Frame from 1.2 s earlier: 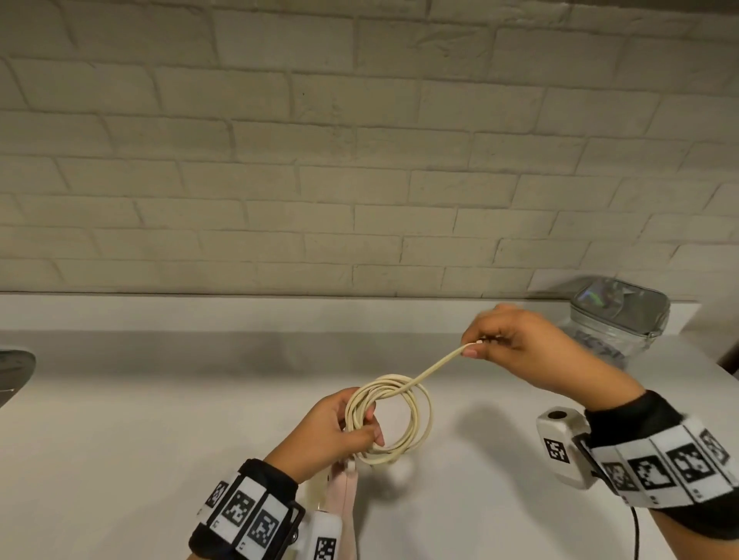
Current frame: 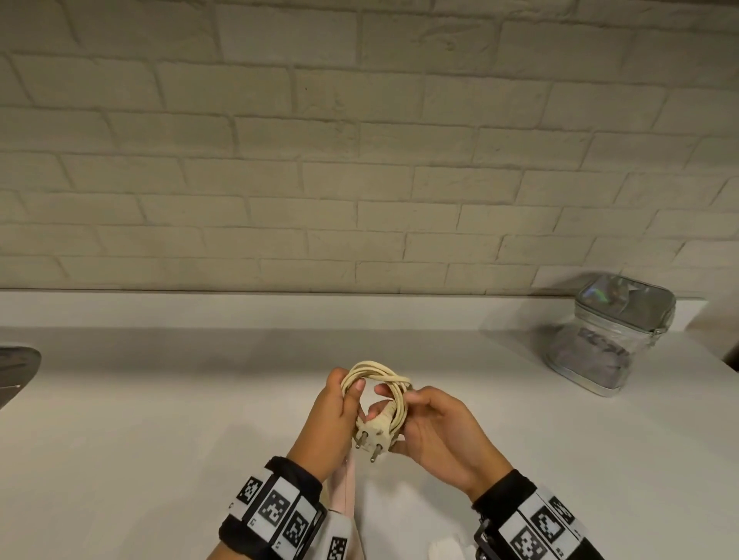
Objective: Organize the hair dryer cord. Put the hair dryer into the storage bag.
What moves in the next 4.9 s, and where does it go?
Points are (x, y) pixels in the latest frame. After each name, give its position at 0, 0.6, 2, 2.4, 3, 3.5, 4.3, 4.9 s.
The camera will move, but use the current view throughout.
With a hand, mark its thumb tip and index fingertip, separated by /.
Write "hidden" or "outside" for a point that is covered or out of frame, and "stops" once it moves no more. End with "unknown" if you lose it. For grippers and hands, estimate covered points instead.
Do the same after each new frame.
pink hair dryer with cream cord: (344, 479) (339, 471) hidden (685, 525) (685, 525) (685, 525) (685, 525) (713, 542)
clear storage bag with holographic lid: (608, 333) (608, 333) (608, 333) (608, 333) hidden hidden (407, 439) (402, 443)
right hand: (398, 392)/(372, 390) (428, 459)/(393, 375) unknown

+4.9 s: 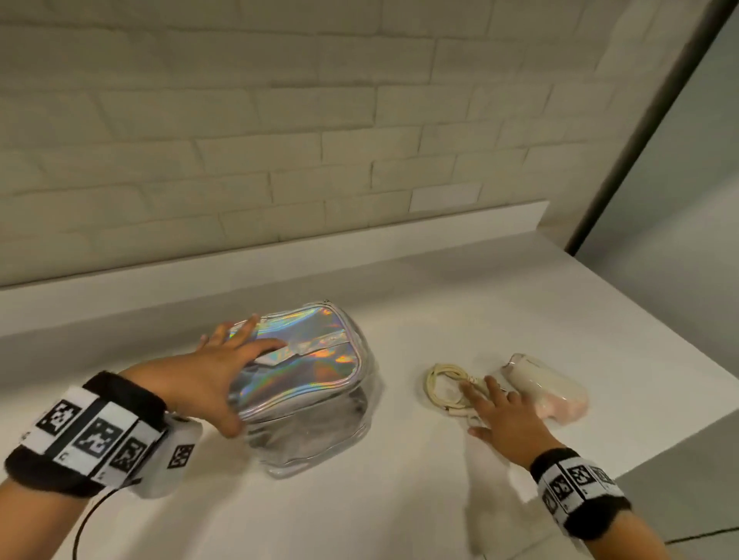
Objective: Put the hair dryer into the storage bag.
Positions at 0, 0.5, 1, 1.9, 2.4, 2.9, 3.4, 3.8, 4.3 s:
pink hair dryer with cream cord: (538, 390) (472, 381) (272, 333) (281, 382) (330, 404) stops
clear storage bag with holographic lid: (304, 387) (293, 376) (291, 392) (311, 381) (315, 384) (316, 385) (314, 379) (313, 383) (312, 374)
left hand: (240, 432)/(284, 342) (194, 263)/(222, 273) (191, 226)/(218, 261) (259, 360)/(259, 320) (219, 334)/(247, 310) (220, 335)/(225, 342) (328, 407)/(301, 425) (288, 365)/(293, 315) (266, 315)/(283, 301)
right hand: (465, 429)/(461, 383) (451, 386)/(450, 366) (267, 328)/(272, 258) (294, 409)/(257, 370) (310, 310)/(309, 300) (307, 307)/(313, 312) (309, 302)/(328, 311) (349, 299)/(335, 301) (388, 350)/(395, 364)

